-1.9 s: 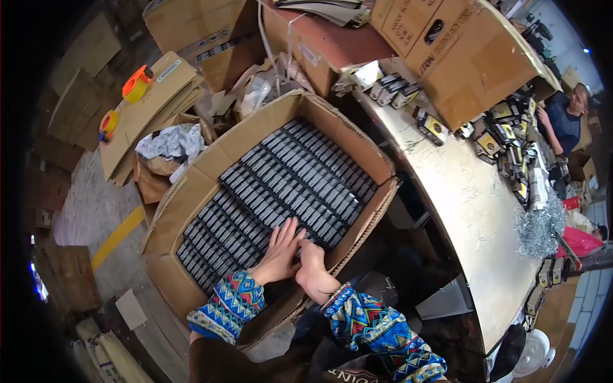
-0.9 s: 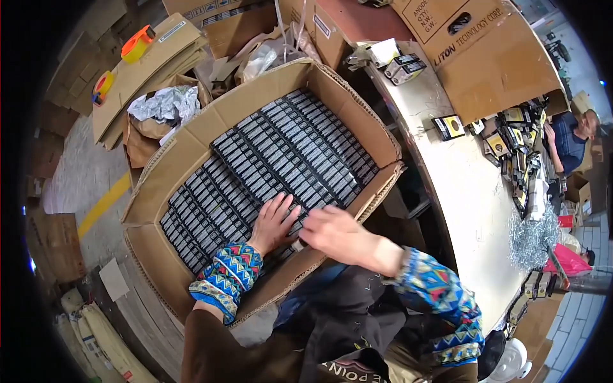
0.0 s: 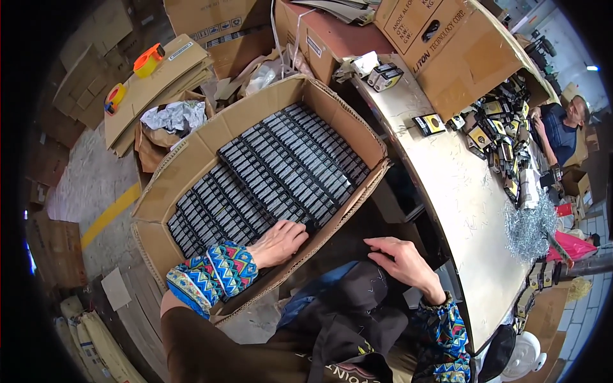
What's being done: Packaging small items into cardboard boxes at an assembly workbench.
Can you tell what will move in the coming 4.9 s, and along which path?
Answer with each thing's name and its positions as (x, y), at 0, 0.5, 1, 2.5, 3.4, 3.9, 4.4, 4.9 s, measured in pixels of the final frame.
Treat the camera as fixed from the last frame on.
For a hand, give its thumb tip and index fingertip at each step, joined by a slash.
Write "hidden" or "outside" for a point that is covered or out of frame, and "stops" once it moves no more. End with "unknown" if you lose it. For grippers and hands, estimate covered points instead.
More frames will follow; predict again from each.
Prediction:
small black and yellow box: (429, 124) (429, 124) (429, 124) (429, 124) (440, 173) (452, 203) (450, 232) (443, 251)
left hand: (293, 247)/(306, 236) (295, 245)/(307, 228) (293, 239)/(301, 226) (285, 241)/(302, 230) (431, 179)/(443, 150) (450, 202)/(441, 197) (455, 210)/(444, 225) (446, 225)/(440, 242)
right hand: (373, 257)/(369, 241) (377, 271)/(374, 257) (378, 140)/(372, 122) (393, 240)/(388, 231) (479, 207)/(487, 204) (518, 228)/(521, 226) (507, 239)/(512, 236) (480, 253)/(487, 244)

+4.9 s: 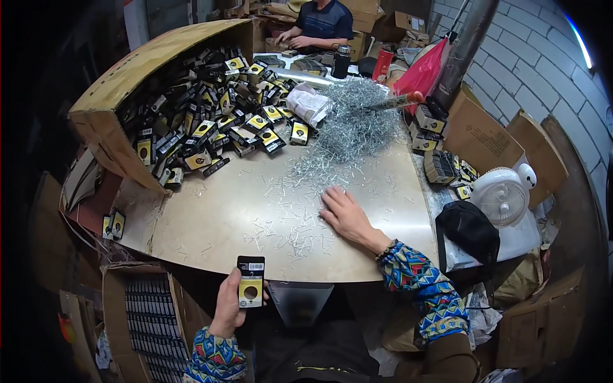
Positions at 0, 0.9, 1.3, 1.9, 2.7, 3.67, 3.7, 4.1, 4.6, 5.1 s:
small black and yellow box: (251, 287) (270, 328) (274, 341) (294, 340) (302, 341) (293, 345) (293, 340) (281, 324) (283, 322) (287, 322)
bunch of metal pins: (299, 233) (299, 233) (299, 233) (299, 233) (291, 253) hidden hidden hidden hidden hidden
left hand: (233, 267)/(256, 272) (265, 323)/(278, 304) (284, 351)/(264, 329) (290, 327)/(292, 325) (299, 328)/(297, 325) (301, 349)/(286, 323) (302, 347)/(287, 322) (304, 325)/(274, 302) (304, 320)/(279, 301) (305, 323)/(282, 299)
right hand: (322, 216)/(320, 201) (275, 308)/(270, 304) (284, 332)/(286, 325) (310, 325)/(307, 321) (272, 280)/(277, 256) (302, 332)/(300, 325) (302, 330)/(300, 323) (297, 322)/(295, 312) (294, 322)/(292, 305) (303, 311)/(299, 297)

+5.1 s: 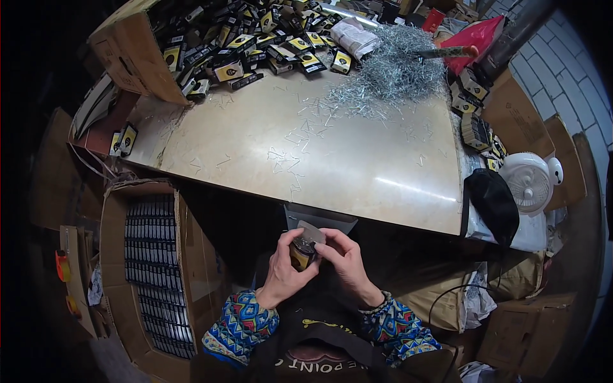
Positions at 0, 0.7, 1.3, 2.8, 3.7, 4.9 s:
small black and yellow box: (302, 253) (300, 247) (293, 245) (146, 119) stops
small black and yellow box: (228, 72) (228, 72) hidden (244, 119) (258, 123) (251, 152)
bunch of metal pins: hidden hidden hidden (373, 101) (379, 80) (349, 137)
left hand: (316, 260)/(297, 229) (311, 254)/(291, 226) (305, 251)/(288, 231) (245, 118)/(236, 108) (260, 136)/(251, 111) (254, 149)/(251, 133)
right hand: (317, 246)/(315, 230) (309, 248)/(307, 240) (303, 247)/(299, 241) (371, 101)/(376, 97) (386, 73)/(389, 66) (344, 143)/(344, 125)

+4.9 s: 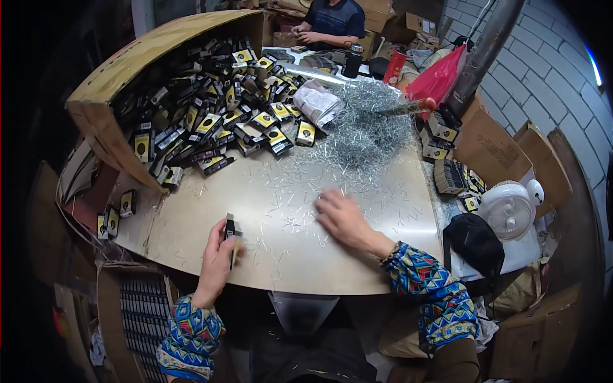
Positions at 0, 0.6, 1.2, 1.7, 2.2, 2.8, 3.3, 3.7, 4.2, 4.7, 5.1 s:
small black and yellow box: (231, 244) (254, 331) (299, 348) (290, 340) (283, 338) (288, 328) (293, 331) (288, 325) (289, 326) (319, 268) (291, 270)
bunch of metal pins: (324, 212) (311, 236) (298, 300) (292, 315) (286, 328) (290, 319) hidden hidden hidden hidden hidden
left hand: (233, 240)/(228, 222) (240, 315)/(249, 314) (295, 338)/(296, 331) (304, 349)/(285, 329) (298, 340)/(272, 314) (306, 332)/(274, 302) (307, 330)/(286, 308) (297, 325)/(281, 307) (299, 321)/(282, 311) (310, 310)/(282, 284) (293, 274)/(279, 256)
right hand: (319, 219)/(317, 199) (308, 240)/(305, 218) (302, 313)/(298, 293) (299, 353)/(288, 343) (301, 329)/(301, 319) (300, 324)/(303, 313) (300, 329)/(298, 317) (296, 329)/(294, 318) (297, 327)/(295, 320) (336, 268)/(330, 259) (318, 267)/(314, 250)

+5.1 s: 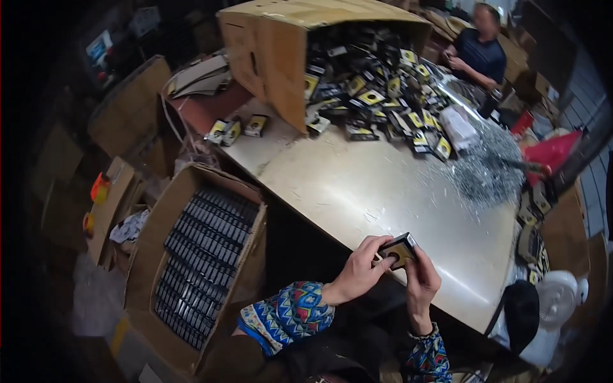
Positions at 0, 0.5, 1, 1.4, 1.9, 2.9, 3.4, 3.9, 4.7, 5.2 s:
small black and yellow box: (256, 125) (263, 122) (232, 137) (237, 137) stops
small black and yellow box: (397, 252) (246, 126) (225, 133) (231, 130) stops
small black and yellow box: (362, 135) (362, 135) (362, 135) (362, 135) (357, 133) (366, 182) (327, 317) (340, 328) (331, 322) (362, 299)
small black and yellow box: (232, 132) (232, 132) (219, 130) (225, 126) stops
bunch of metal pins: hidden hidden hidden hidden (399, 200) (417, 212) (378, 221) (364, 304) (330, 320) hidden
left hand: (389, 258)/(385, 237) (268, 128)/(252, 128) (230, 142)/(198, 126) (280, 157)/(276, 135) (349, 142)/(350, 133) (377, 180)/(366, 168) (328, 310)/(329, 302) (340, 322)/(340, 312) (329, 334)/(326, 303) (358, 310)/(354, 274)
right hand: (408, 263)/(414, 247) (392, 259)/(394, 246) (387, 259)/(387, 248) (385, 259)/(385, 248) (387, 209)/(391, 191) (410, 214)/(419, 196) (368, 230)/(373, 210) (390, 302)/(386, 283) (350, 323)/(349, 315) (377, 306)/(384, 291)

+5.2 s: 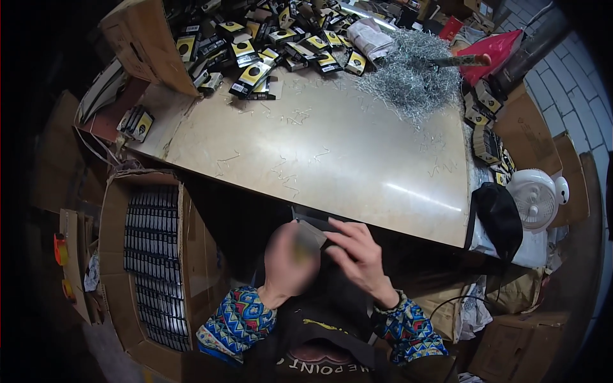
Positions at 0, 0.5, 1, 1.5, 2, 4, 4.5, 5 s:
small black and yellow box: (306, 245) (309, 246) (311, 243) (312, 243) (309, 243) (160, 131) stops
small black and yellow box: hidden hidden hidden hidden hidden (265, 148) (258, 253) (305, 281)
bunch of metal pins: hidden hidden hidden hidden hidden (389, 148) (378, 151) (327, 199)
left hand: (315, 257)/(292, 220) (323, 253)/(302, 219) (319, 252)/(304, 225) (319, 248)/(304, 223) (318, 249)/(303, 224) (264, 168)/(258, 141) (256, 237)/(261, 233) (306, 271)/(303, 264)
right hand: (329, 249)/(329, 230) (317, 250)/(317, 237) (318, 241)/(318, 231) (312, 239)/(317, 227) (314, 247)/(313, 235) (375, 152)/(380, 131) (372, 153)/(378, 134) (316, 225)/(326, 201)

